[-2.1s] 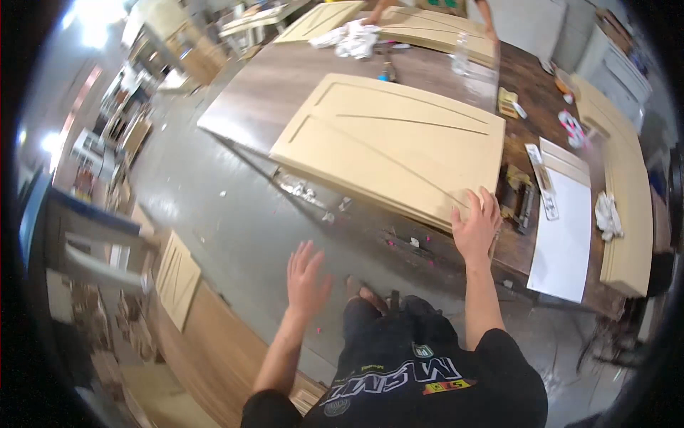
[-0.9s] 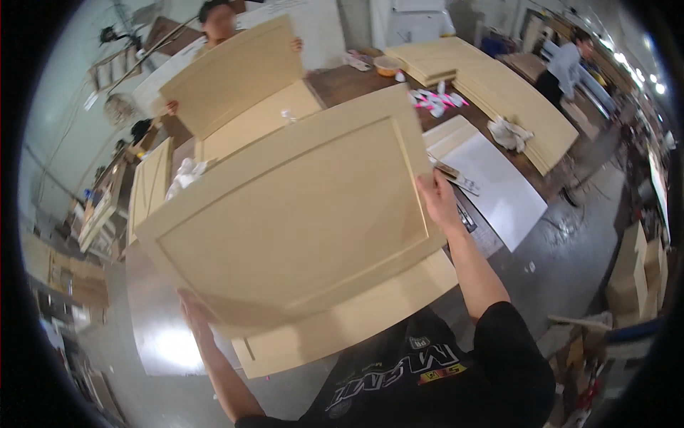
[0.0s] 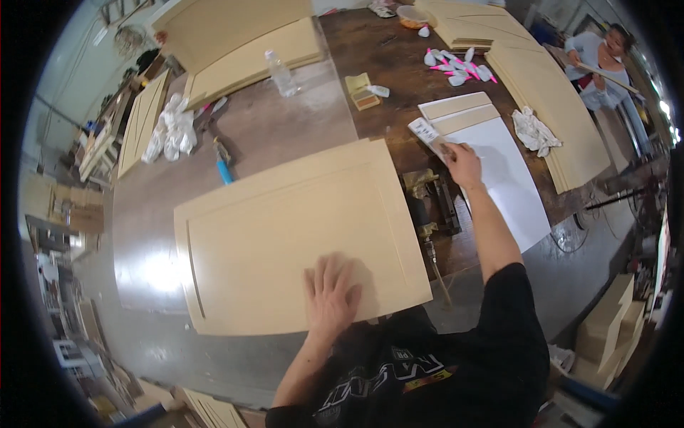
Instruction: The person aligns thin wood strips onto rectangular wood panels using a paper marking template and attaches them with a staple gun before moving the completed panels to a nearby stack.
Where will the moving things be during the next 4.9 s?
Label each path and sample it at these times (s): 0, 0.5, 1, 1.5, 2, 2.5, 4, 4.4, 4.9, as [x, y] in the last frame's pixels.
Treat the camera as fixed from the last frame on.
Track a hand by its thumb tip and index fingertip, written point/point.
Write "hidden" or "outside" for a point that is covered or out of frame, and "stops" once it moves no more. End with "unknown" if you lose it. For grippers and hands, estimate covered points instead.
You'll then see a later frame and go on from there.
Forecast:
white marked template with wooden handle: [440, 148] [376, 251] [374, 225] stops
thin wood strip: [466, 119] [466, 119] [466, 119] [469, 121] [507, 197] [408, 253] [353, 236] stops
left hand: [357, 287]/[349, 262] [347, 284]/[337, 265] [339, 286]/[331, 268] [331, 284]/[320, 270] [332, 283]/[325, 267] [416, 296]/[396, 257] [360, 249]/[350, 234] [359, 240]/[350, 218] [348, 237]/[327, 197]
right hand: [448, 157]/[448, 144] [371, 251]/[372, 223] [396, 193]/[394, 176] [448, 140]/[443, 124] [485, 178]/[487, 167] [421, 192]/[399, 180] [370, 228]/[371, 196] [369, 226]/[368, 194] [372, 231]/[373, 198]

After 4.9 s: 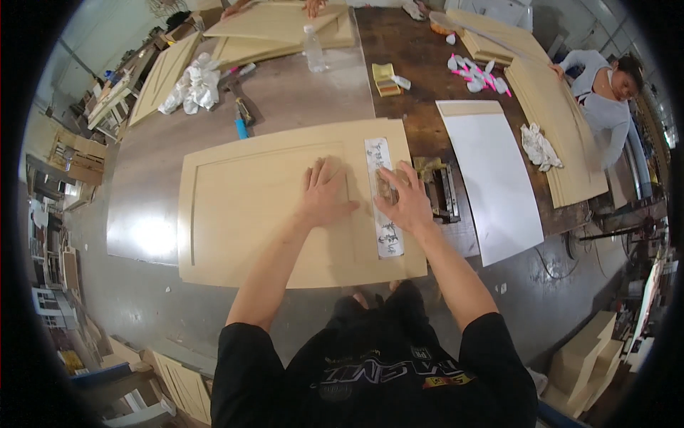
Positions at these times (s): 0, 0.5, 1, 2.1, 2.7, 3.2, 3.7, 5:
yellow and black pneumatic staple gun: [436, 189] [436, 189] [438, 184] [392, 143] [397, 144] [406, 153] [408, 241] [435, 193]
left hand: [354, 204]/[342, 163] [354, 206]/[343, 165] [355, 202]/[346, 168] [360, 202]/[348, 163] [360, 202]/[349, 164] [359, 206]/[352, 164] [362, 244]/[351, 202] [357, 235]/[354, 204]
right hand: [379, 201]/[385, 171] [380, 198]/[385, 172] [431, 182]/[434, 157] [371, 135]/[378, 140] [376, 139]/[371, 130] [385, 150]/[382, 124] [395, 259]/[392, 223] [382, 203]/[392, 172]

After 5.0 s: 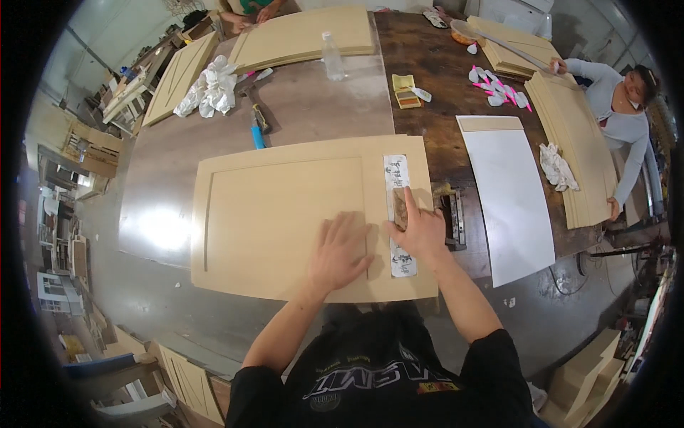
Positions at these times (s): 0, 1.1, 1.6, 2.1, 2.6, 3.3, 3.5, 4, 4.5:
rectangular wood door panel: [310, 219] [284, 228] [297, 135] [292, 171] [307, 392] outside outside outside outside
white marked template with wooden handle: [400, 213] [468, 198] hidden hidden hidden hidden hidden hidden hidden
thin wood strip: [376, 216] [374, 237] hidden hidden hidden hidden hidden hidden hidden
left hand: [370, 255]/[368, 225] [311, 299]/[312, 281] [270, 189]/[248, 186] [255, 242]/[267, 228] outside outside outside outside outside
right hand: [395, 223]/[407, 192] [457, 212]/[463, 183] [451, 173]/[454, 147] [464, 173]/[468, 145] [359, 266]/[344, 251] outside outside outside [402, 369]/[402, 363]

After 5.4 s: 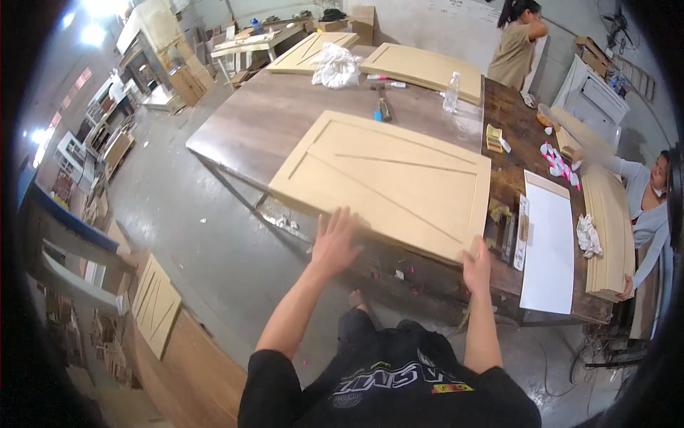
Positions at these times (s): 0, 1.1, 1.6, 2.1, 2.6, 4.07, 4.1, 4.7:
rectangular wood door panel: [385, 182] [410, 146] [407, 196] [409, 196] [414, 197] [397, 195] stops
white marked template with wooden handle: [522, 230] [522, 230] [520, 232] [467, 230] [468, 219] [476, 215] stops
thin wood strip: [547, 185] [547, 185] [547, 185] [547, 185] [547, 185] [440, 220] stops
left hand: [358, 244]/[356, 216] [293, 107]/[293, 114] [359, 197]/[358, 180] [426, 232]/[433, 211] [407, 220]/[413, 205] [469, 216]/[454, 207] [467, 216]/[452, 204] [471, 208]/[455, 195]
right hand: [466, 251]/[479, 236] [502, 180]/[502, 179] [518, 236]/[527, 230] [467, 229]/[478, 217] [522, 190]/[525, 181] [477, 211]/[488, 195] stops

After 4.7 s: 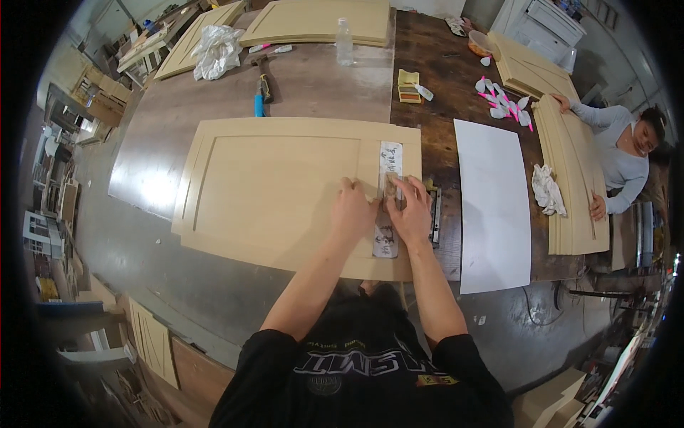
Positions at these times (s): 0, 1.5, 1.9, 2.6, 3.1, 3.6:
white marked template with wooden handle: [389, 198] [395, 198] [397, 200] [402, 202] [394, 201] [411, 196]
thin wood strip: [368, 196] [376, 198] [381, 197] [393, 206] [374, 203] [399, 189]
left hand: [377, 199]/[356, 185] [374, 250]/[370, 209] [377, 195]/[379, 162] [392, 189]/[382, 151] [377, 182]/[376, 149] [392, 204]/[374, 167]
right hand: [390, 199]/[397, 179] [394, 199]/[400, 179] [398, 203]/[402, 182] [399, 200]/[406, 182] [393, 204]/[401, 184] [409, 189]/[413, 172]

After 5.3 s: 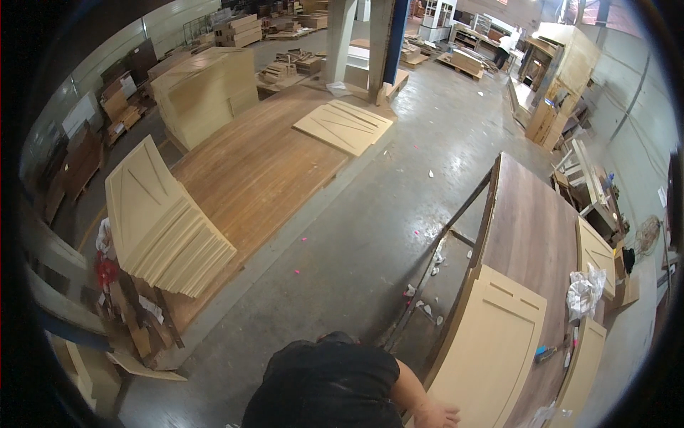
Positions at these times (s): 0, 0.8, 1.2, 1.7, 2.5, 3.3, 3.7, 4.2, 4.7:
left hand: outside outside outside outside/[490, 422] outside/[490, 424] outside/[488, 425] outside/[488, 424] outside/[490, 426] [430, 423]/[451, 427]

